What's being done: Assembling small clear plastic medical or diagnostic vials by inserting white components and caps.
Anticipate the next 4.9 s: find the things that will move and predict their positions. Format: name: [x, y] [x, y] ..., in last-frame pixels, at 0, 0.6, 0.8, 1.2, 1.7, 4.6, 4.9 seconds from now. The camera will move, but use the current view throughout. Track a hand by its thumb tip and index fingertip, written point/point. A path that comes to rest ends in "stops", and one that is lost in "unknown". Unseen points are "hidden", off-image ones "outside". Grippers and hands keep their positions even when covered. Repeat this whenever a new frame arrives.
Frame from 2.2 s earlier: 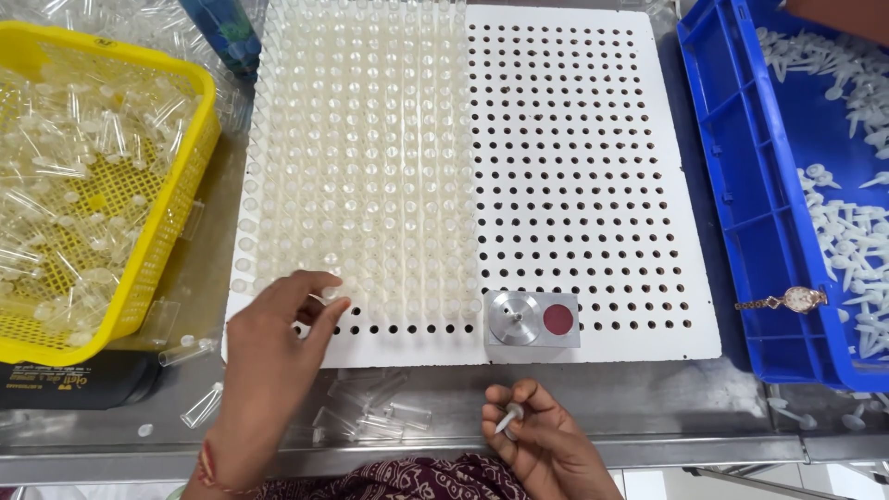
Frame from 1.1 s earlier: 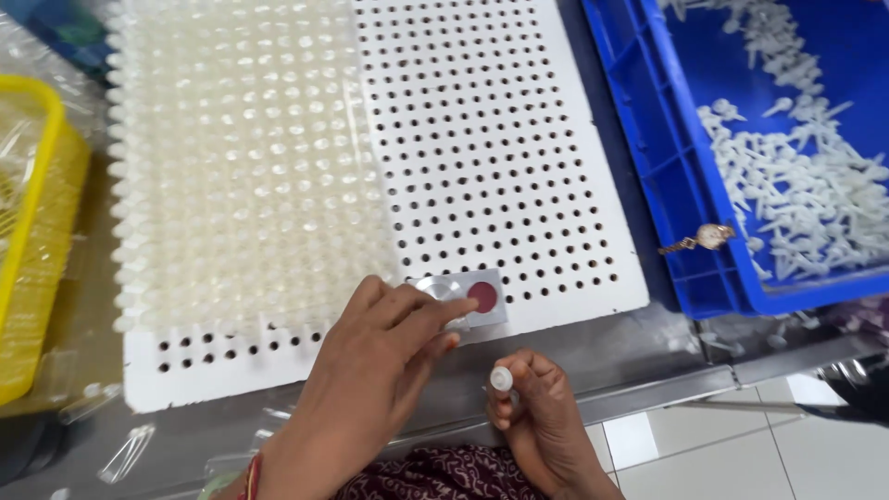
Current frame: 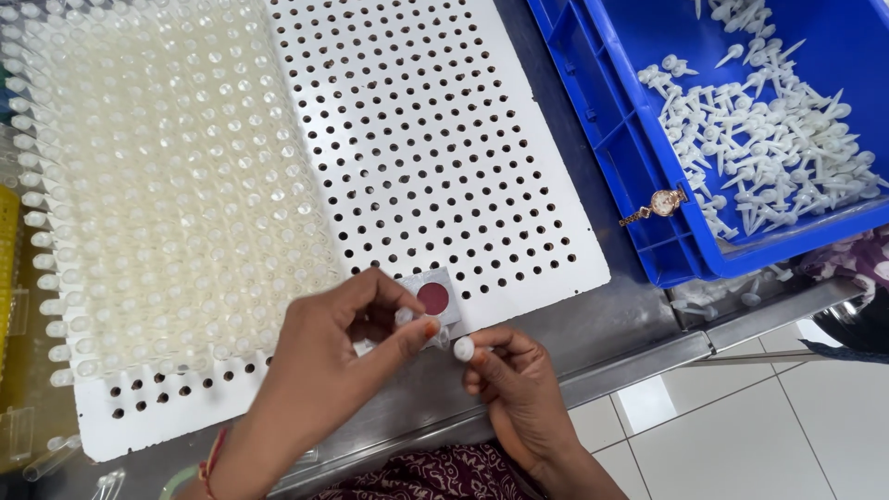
clear plastic vial: [422, 326] [360, 394] [87, 426] [180, 366] hidden hidden hidden
white nozzle cap: [464, 349] [413, 394] [135, 399] hidden hidden hidden hidden
clear plastic vial: hidden hidden [269, 470] [269, 470] [277, 452] hidden hidden
clear plastic vial: hidden hidden hidden hidden hidden [265, 468] [308, 450]
left hand: [429, 327]/[419, 318] [345, 413]/[338, 391] [42, 454]/[18, 442] [185, 367]/[159, 360] [293, 445]/[282, 430] [209, 434]/[206, 410] [315, 463]/[311, 435]
right hand: [476, 353]/[471, 345] [466, 378]/[468, 371] [570, 320]/[566, 332] [471, 399]/[483, 378] [463, 394]/[460, 378] unknown

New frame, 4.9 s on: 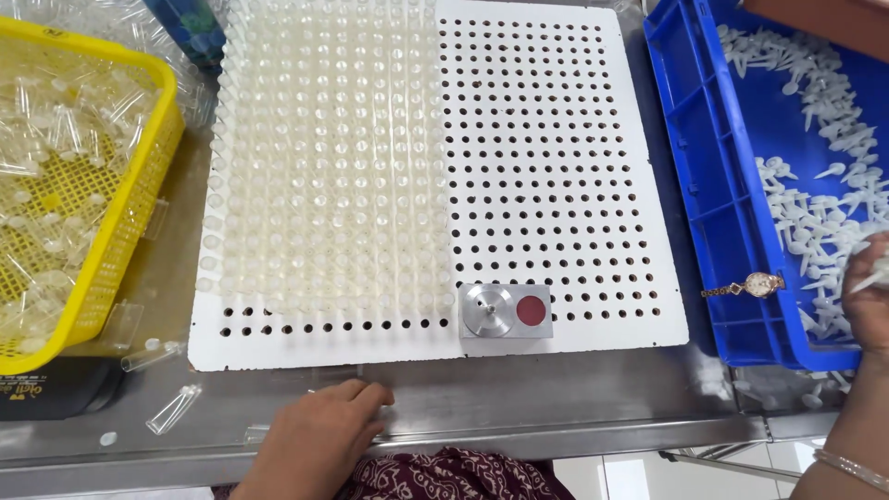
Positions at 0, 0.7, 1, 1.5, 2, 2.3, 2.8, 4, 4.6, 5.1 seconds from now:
handful of white nozzle caps: hidden outside [612, 380] [551, 385] [566, 398] [572, 392] [561, 406] [562, 392] [541, 401] [532, 402]
clear plastic vial: [382, 410] [405, 401] [434, 392] [444, 386] [445, 391] [440, 396] [454, 398] [543, 356] [234, 309] [248, 300]
white nozzle cap: hidden hidden hidden hidden [566, 357] [553, 376] [585, 382] [543, 373] [281, 307] hidden
left hand: [381, 425]/[382, 398] [416, 415]/[419, 391] [440, 404]/[444, 377] [450, 396]/[452, 365] [451, 406]/[451, 378] [453, 406]/[456, 384] [465, 413]/[460, 391] [545, 367]/[526, 359] [264, 310]/[242, 301] [267, 312]/[246, 297]

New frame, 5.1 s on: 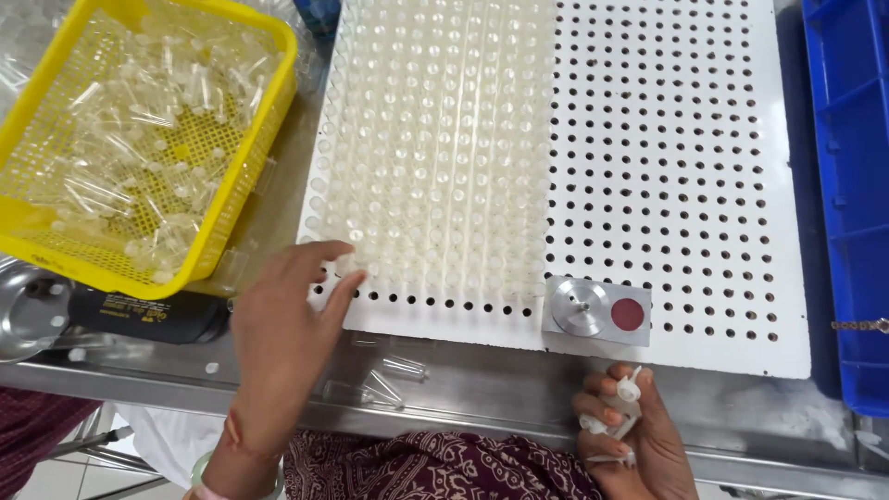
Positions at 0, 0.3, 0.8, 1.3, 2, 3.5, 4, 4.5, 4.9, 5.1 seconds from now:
handful of white nozzle caps: [613, 417] [603, 416] [637, 419] [674, 442] [643, 430] [655, 430] [663, 437] [633, 429] [620, 433] [617, 423]
clear plastic vial: [404, 367] [420, 364] [510, 378] [664, 314] [599, 374] hidden hidden hidden hidden hidden
white nozzle cap: [629, 387] [606, 389] [624, 395] [663, 378] [617, 379] hidden hidden hidden hidden hidden
clear plastic vial: hidden hidden hidden hidden hidden [596, 349] [678, 335] [609, 369] [296, 244] [257, 272]
white nozzle cap: hidden hidden hidden hidden hidden [688, 373] [661, 382] [610, 379] [348, 237] [293, 274]
left hand: [361, 278]/[344, 260] [432, 370]/[426, 346] [517, 392]/[515, 367] [676, 330]/[679, 310] [619, 389]/[601, 366] [589, 357]/[585, 325] [678, 349]/[684, 324] [618, 384]/[600, 365] [279, 239]/[255, 231] [270, 266]/[243, 263]
right hand: [650, 374]/[626, 374] [626, 378]/[606, 377] [641, 388]/[627, 386] [685, 387]/[672, 383] [643, 379]/[630, 387] [701, 393]/[686, 356] [693, 386]/[668, 386] [628, 383]/[616, 386] [636, 381]/[612, 368] [628, 388]/[616, 361]

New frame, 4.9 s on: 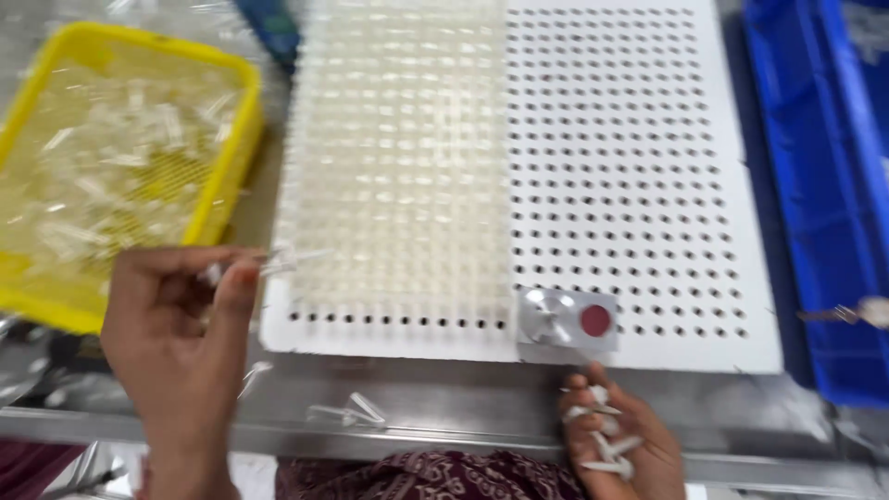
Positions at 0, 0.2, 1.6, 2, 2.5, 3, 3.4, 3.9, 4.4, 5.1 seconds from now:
handful of white nozzle caps: [601, 431] [599, 421] [623, 431] [643, 428] [631, 410] [583, 437] [594, 432] [601, 435] [628, 430] [639, 439]
clear plastic vial: [243, 269] [220, 299] hidden hidden hidden hidden hidden hidden hidden hidden
white nozzle cap: [296, 258] [258, 298] hidden hidden hidden hidden hidden hidden hidden hidden
clear plastic vial: [367, 408] [367, 408] [559, 353] [629, 313] [569, 386] [461, 341] hidden hidden hidden hidden
white nozzle cap: hidden hidden [619, 377] [625, 371] [583, 389] [484, 335] hidden hidden hidden hidden
clear plastic vial: hidden [342, 402] [342, 402] [342, 402] [342, 402] [380, 398] [413, 395] [455, 391] [515, 397] [572, 321]
white nozzle cap: hidden hidden hidden hidden hidden hidden [590, 393] [597, 387] [635, 376] [628, 386]
left hand: [222, 266]/[200, 260] [233, 292]/[205, 291] [556, 372]/[547, 337] [624, 327]/[622, 302] [576, 399]/[562, 382] [472, 345]/[461, 329] [453, 370]/[452, 348] [456, 403]/[454, 384] [543, 419]/[555, 380] [626, 341]/[642, 315]
right hand: [613, 377]/[590, 366] [608, 385]/[595, 359] [645, 382]/[611, 367] [640, 381]/[628, 372] [604, 395]/[598, 389] [588, 386]/[560, 378] [609, 396]/[586, 375] [605, 395]/[595, 372] [653, 382]/[621, 356] [651, 387]/[628, 385]

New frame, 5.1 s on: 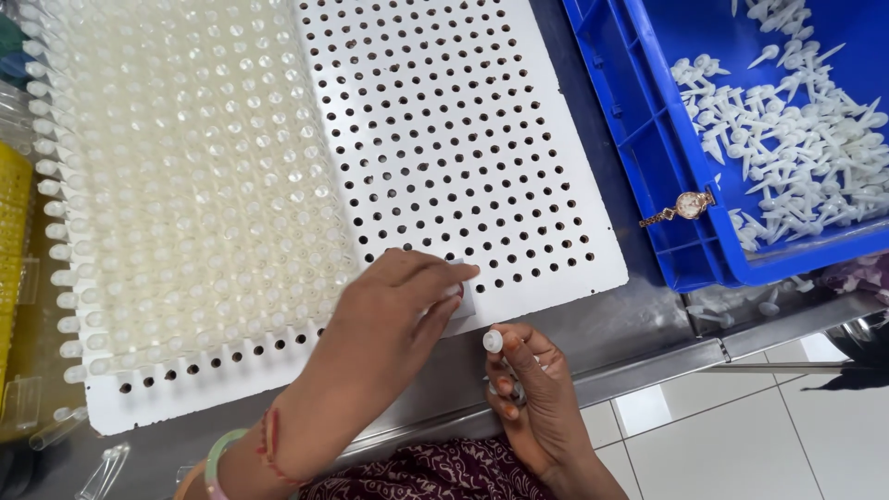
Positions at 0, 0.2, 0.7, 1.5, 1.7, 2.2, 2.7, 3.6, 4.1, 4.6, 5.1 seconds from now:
handful of white nozzle caps: [513, 389] [517, 369] [501, 382] [449, 412] [464, 413] [470, 401] [472, 395] [457, 398] [438, 405] [446, 403] [488, 390]
clear plastic vial: [451, 290] [436, 324] [401, 372] [295, 358] [290, 359] hidden hidden hidden hidden hidden hidden
white nozzle cap: [493, 342] [480, 348] [452, 379] [336, 337] [334, 338] hidden hidden hidden hidden hidden hidden
handful of clear vials: hidden hidden hidden hidden hidden hidden outside [212, 367] [372, 385] [386, 411] [386, 411]
clear plastic vial: hidden hidden hidden hidden hidden hidden hidden hidden hidden [297, 378] [368, 348]
left hand: [455, 305]/[465, 275] [438, 336]/[441, 310] [412, 373]/[409, 366] [330, 353]/[313, 342] [332, 346]/[319, 334] outside outside unknown
right hand: [512, 336]/[495, 340] [495, 348]/[487, 344] [467, 376]/[465, 373] [453, 365]/[431, 363] [463, 376]/[443, 358] [472, 364]/[454, 348] [472, 361]/[457, 348] [456, 362]/[444, 354] [438, 367]/[419, 366] [442, 365]/[435, 344] [496, 362]/[484, 337]

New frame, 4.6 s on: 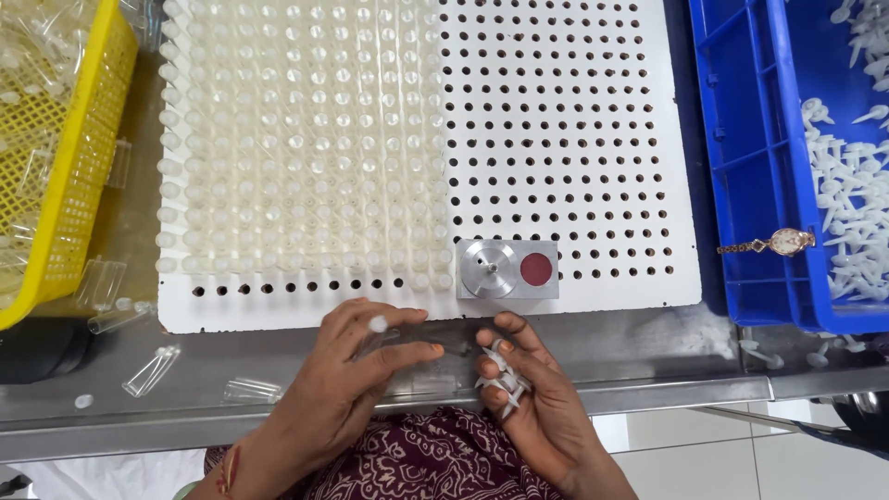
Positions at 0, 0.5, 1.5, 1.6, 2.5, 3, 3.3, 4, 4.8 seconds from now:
handful of white nozzle caps: [504, 381] [551, 376] [597, 366] [595, 367] [554, 393] [533, 386] [557, 373] [609, 383] [590, 366]
clear plastic vial: [378, 326] [465, 311] [569, 266] [569, 265] [472, 362] [385, 297] hidden hidden hidden
white nozzle cap: hidden hidden [574, 341] [568, 342] [511, 367] hidden hidden hidden hidden
clear plastic vial: hidden hidden hidden hidden hidden hidden [465, 362] [570, 269] [522, 333]
left hand: [400, 378]/[436, 349] [461, 321]/[482, 274] [576, 283]/[576, 260] [573, 281]/[576, 261] [476, 370]/[468, 344] [397, 305]/[385, 286] [458, 374]/[453, 357] [574, 285]/[580, 267] [529, 323]/[517, 325]
right hand: [508, 343]/[499, 322] [565, 350]/[553, 325] [593, 328]/[566, 334] [587, 329]/[565, 335] [523, 372]/[517, 376] [552, 351]/[529, 335] [582, 332]/[552, 315] [590, 342]/[573, 323] [558, 345]/[550, 343]

